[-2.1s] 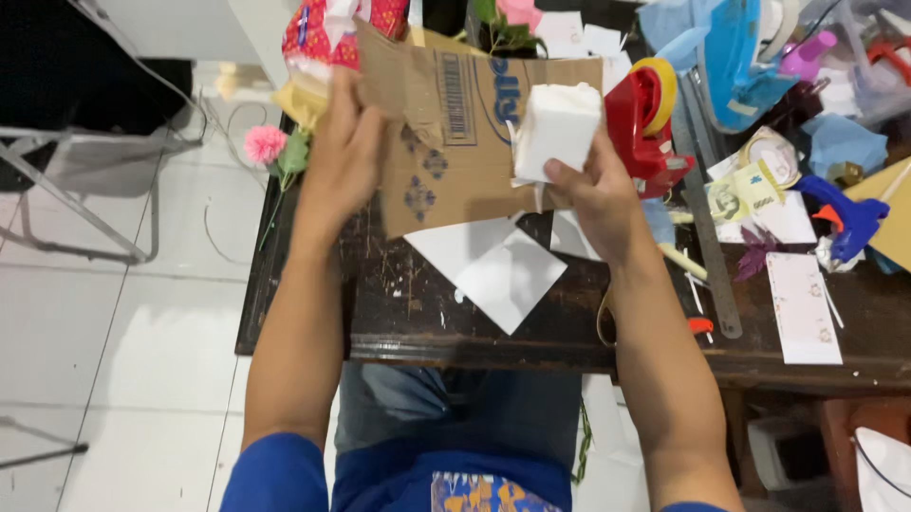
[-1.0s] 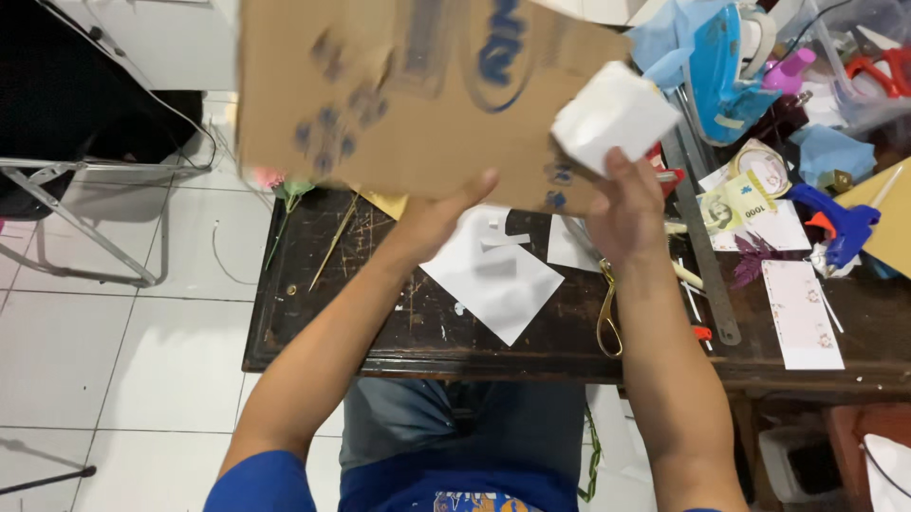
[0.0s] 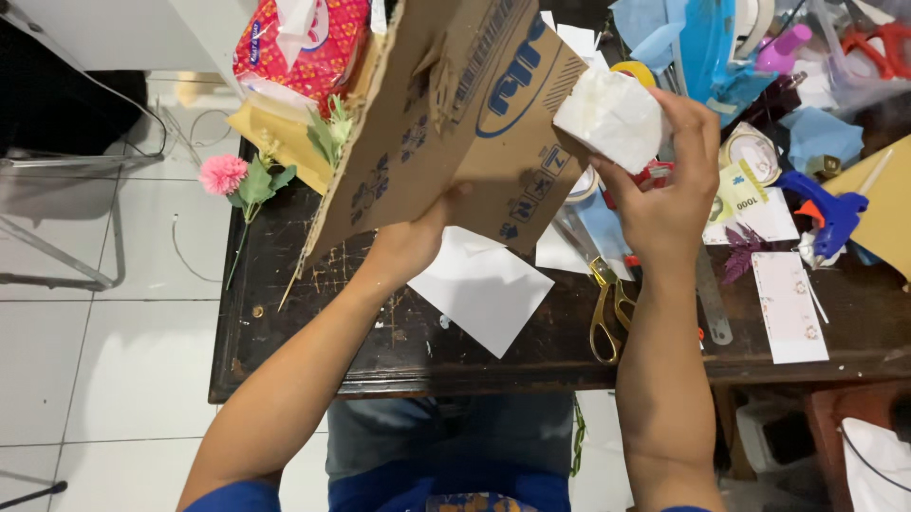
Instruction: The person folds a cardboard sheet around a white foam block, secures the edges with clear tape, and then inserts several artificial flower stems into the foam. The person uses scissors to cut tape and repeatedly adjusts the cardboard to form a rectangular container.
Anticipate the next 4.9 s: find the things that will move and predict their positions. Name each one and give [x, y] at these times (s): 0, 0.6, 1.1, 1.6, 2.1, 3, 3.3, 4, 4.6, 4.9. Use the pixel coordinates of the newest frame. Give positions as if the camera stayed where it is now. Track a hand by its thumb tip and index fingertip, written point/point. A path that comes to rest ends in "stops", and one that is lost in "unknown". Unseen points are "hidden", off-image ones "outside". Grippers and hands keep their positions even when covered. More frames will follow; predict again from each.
brown printed cardboard sheet: [448, 128] [445, 125] [427, 119] [486, 129] [450, 227] [486, 314] [473, 301] [466, 295] [460, 278] [439, 252]
white foam block: [612, 118] [613, 117] [632, 121] [661, 126] [569, 114] [506, 209] [493, 209] [506, 211] [488, 194] [503, 185]
left hand: [459, 191]/[466, 163] [462, 193]/[467, 161] [461, 195]/[472, 176] [492, 225]/[470, 226] [438, 126]/[501, 49] [423, 195]/[489, 151] [427, 186]/[486, 121] [444, 179]/[477, 81] [472, 205]/[489, 123] [336, 142]/[498, 103]
right hand: [595, 156]/[652, 101] [598, 157]/[652, 103] [666, 147]/[693, 84] [678, 152]/[683, 108] [562, 179]/[617, 76] [591, 212]/[524, 134] [565, 246]/[528, 125] [590, 170]/[509, 155] [516, 250]/[518, 122] [495, 257]/[548, 134]

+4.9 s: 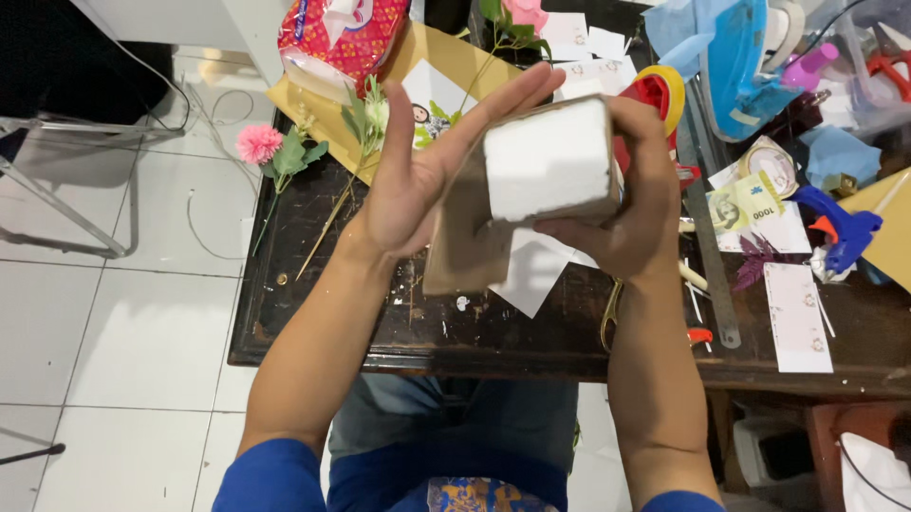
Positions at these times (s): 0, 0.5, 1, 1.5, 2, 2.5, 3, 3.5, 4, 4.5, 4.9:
brown printed cardboard sheet: [481, 220] [498, 214] [515, 205] [543, 195] [570, 88] [584, 97] [432, 49] [565, 100] [579, 108] [597, 117] [584, 105]
white foam block: [549, 159] [517, 154] [544, 140] [548, 145] [489, 95] [486, 105] hidden hidden hidden hidden hidden
left hand: [405, 99]/[552, 80] [396, 123]/[518, 68] [428, 143]/[527, 82] [555, 218]/[529, 79] [512, 151]/[465, 50] [515, 163]/[474, 60] [407, 83]/[337, 23] [509, 163]/[457, 86] [512, 175]/[484, 91] [527, 210]/[497, 131] [541, 212]/[509, 131]
right hand: [532, 231]/[596, 115] [494, 205]/[584, 111] [498, 186]/[619, 95] [538, 184]/[614, 92] [535, 155]/[553, 141] [583, 142]/[589, 156] [592, 152]/[592, 133] [587, 155]/[599, 118] [593, 155]/[594, 158] [610, 150]/[600, 131] [570, 180]/[566, 169]

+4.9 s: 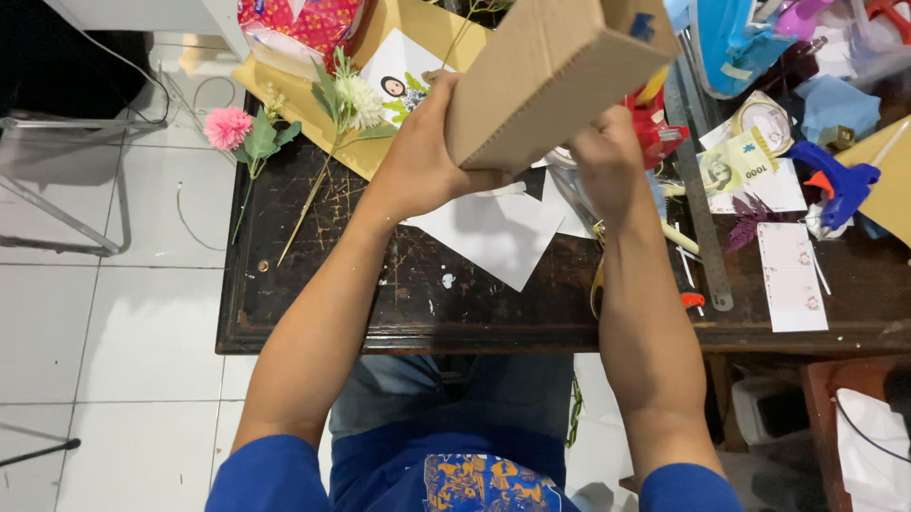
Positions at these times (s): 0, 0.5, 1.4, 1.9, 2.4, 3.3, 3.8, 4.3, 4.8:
brown printed cardboard sheet: [555, 78] [483, 53] [479, 54] [507, 64] [465, 80] [437, 68] stops
white foam block: hidden hidden hidden hidden [394, 106] [368, 96] stops
white tape roll: [575, 139] [575, 139] hidden hidden [566, 143] [553, 76] [575, 72] [536, 105] [529, 108]
left hand: [515, 192]/[479, 110] [508, 156]/[467, 98] [492, 122]/[452, 92] [484, 133]/[414, 65] [424, 139]/[393, 57] [488, 128]/[517, 139] [456, 132]/[459, 142] [435, 168]/[422, 179] [440, 174]/[421, 186]
right hand: [548, 158]/[543, 147] [512, 132]/[494, 143] [514, 128]/[511, 135] [505, 139]/[499, 117] [564, 182]/[569, 164] [581, 108]/[565, 102] [607, 92]/[595, 82] [572, 99]/[554, 88] [567, 101]/[547, 89]

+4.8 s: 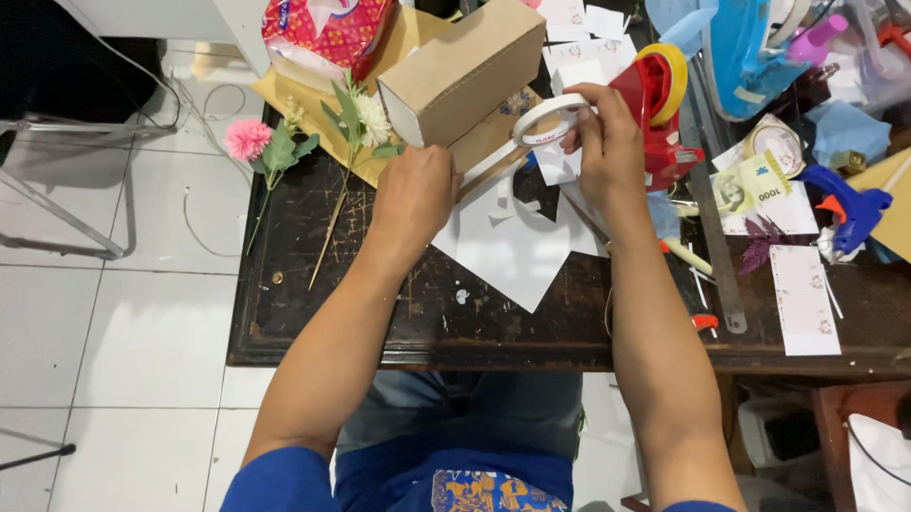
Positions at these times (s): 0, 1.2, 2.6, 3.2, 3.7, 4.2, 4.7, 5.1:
white tape roll: [551, 121] [542, 127] [540, 123] [552, 134] [530, 118] [524, 111] [525, 111] [558, 131]
gold-handled scissors: [601, 242] [601, 242] [585, 227] [570, 235] [555, 241] [563, 233] [548, 219] [612, 239]
left hand: [457, 183]/[437, 195] [482, 184]/[510, 163] [515, 134]/[509, 132] [527, 135]/[519, 138] [506, 143]/[484, 140] [506, 137]/[483, 136] [507, 137]/[487, 135] [543, 141]/[528, 155]
right hand: [589, 116]/[570, 103] [593, 130]/[583, 94] [586, 290]/[629, 307] [564, 292]/[611, 309] [553, 300]/[590, 312] [554, 292]/[586, 296] [547, 274]/[571, 281] [624, 302]/[638, 298]

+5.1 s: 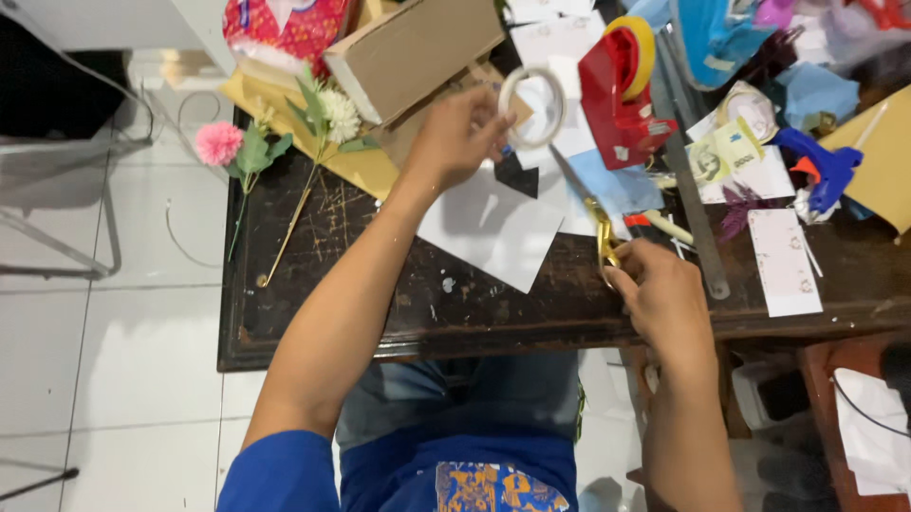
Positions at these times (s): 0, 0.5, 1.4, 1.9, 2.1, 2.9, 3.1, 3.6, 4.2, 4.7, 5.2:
white tape roll: [532, 108] [580, 184] stops
left hand: [518, 119]/[504, 134] [506, 162]/[505, 160] [426, 205]/[429, 187] [403, 205]/[417, 189] stops
right hand: [610, 275]/[623, 270] [604, 173]/[605, 156] [490, 165]/[479, 164] [422, 186]/[435, 186] [424, 186]/[439, 186] [426, 181]/[437, 182] [422, 186]/[432, 184] [423, 181]/[433, 182] stops

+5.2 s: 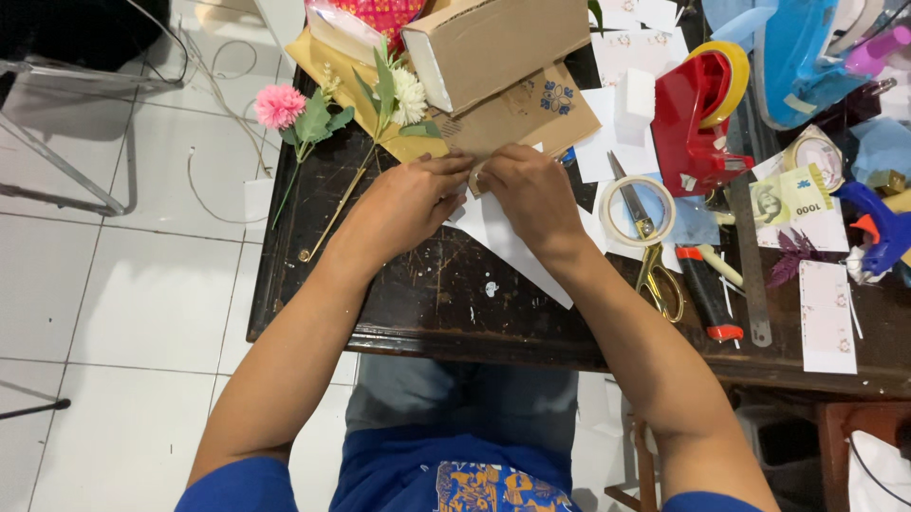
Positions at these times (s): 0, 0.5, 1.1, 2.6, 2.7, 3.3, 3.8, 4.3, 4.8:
brown printed cardboard sheet: [501, 64] [501, 64] [501, 64] [505, 64] [509, 62] [567, 111] [558, 143] [557, 161] [577, 170]
white foam block: [426, 71] [426, 71] [426, 71] [420, 61] [426, 62] [516, 97] [603, 49] [591, 85] [625, 96]
left hand: [461, 207]/[472, 186] [463, 205]/[475, 181] [463, 205]/[475, 183] [471, 73]/[406, 24] [481, 87]/[419, 30] [493, 146]/[505, 41] [428, 66]/[543, 30] [485, 132]/[541, 82] [524, 170]/[604, 80]
right hand: [485, 180]/[485, 180] [488, 189]/[488, 187] [475, 184]/[490, 183] [579, 133]/[571, 131] [580, 133]/[575, 123] [564, 153]/[619, 76] [587, 165]/[673, 63] [560, 174]/[675, 89] [589, 162]/[692, 94]

